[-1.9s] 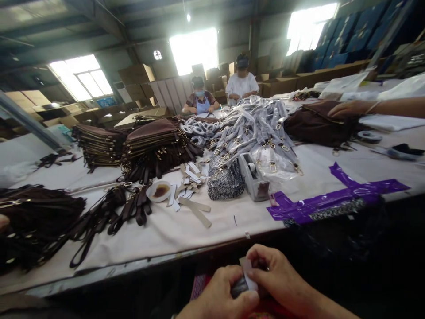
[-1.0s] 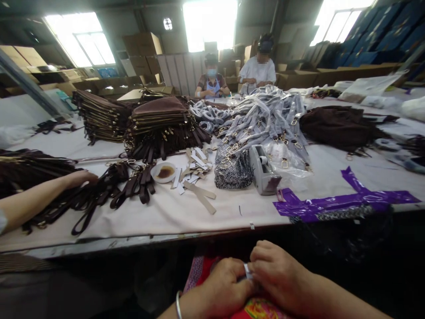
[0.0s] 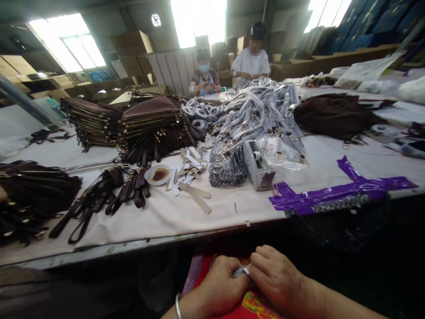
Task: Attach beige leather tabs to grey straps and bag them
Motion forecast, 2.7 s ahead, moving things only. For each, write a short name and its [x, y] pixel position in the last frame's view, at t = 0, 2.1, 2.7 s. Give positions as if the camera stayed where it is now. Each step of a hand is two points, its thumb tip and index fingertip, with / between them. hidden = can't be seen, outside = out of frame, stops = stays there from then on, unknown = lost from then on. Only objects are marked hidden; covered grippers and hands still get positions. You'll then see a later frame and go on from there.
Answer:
coiled grey strap with metal clasp: [238, 273] [231, 242] [231, 237]
small pale tab strip: [245, 270] [230, 247] [232, 242]
left hand: [247, 279]/[243, 289] [233, 252]/[237, 257] [233, 249]/[240, 252]
right hand: [252, 274]/[255, 283] [266, 176]/[269, 184] [233, 245]/[242, 259]

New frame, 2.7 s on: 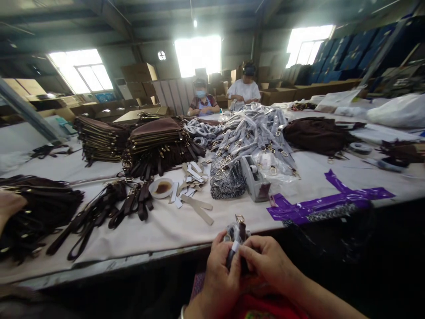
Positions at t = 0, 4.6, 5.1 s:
grey plastic-sleeved strap with metal clasp: hidden [205, 196] [221, 214]
left hand: [238, 253]/[244, 258] [174, 156]/[175, 161] [229, 213]/[244, 222]

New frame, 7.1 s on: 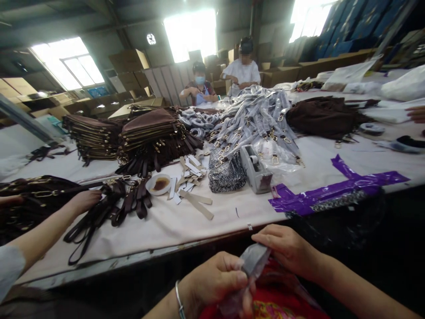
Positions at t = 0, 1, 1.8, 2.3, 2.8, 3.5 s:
grey plastic-sleeved strap with metal clasp: [252, 261] [253, 247] [235, 225] [229, 221] [223, 217] [219, 229]
left hand: [245, 275]/[252, 294] [243, 269]/[251, 261] [232, 221]/[235, 217] unknown
right hand: [264, 246]/[250, 241] [266, 239]/[268, 241] unknown

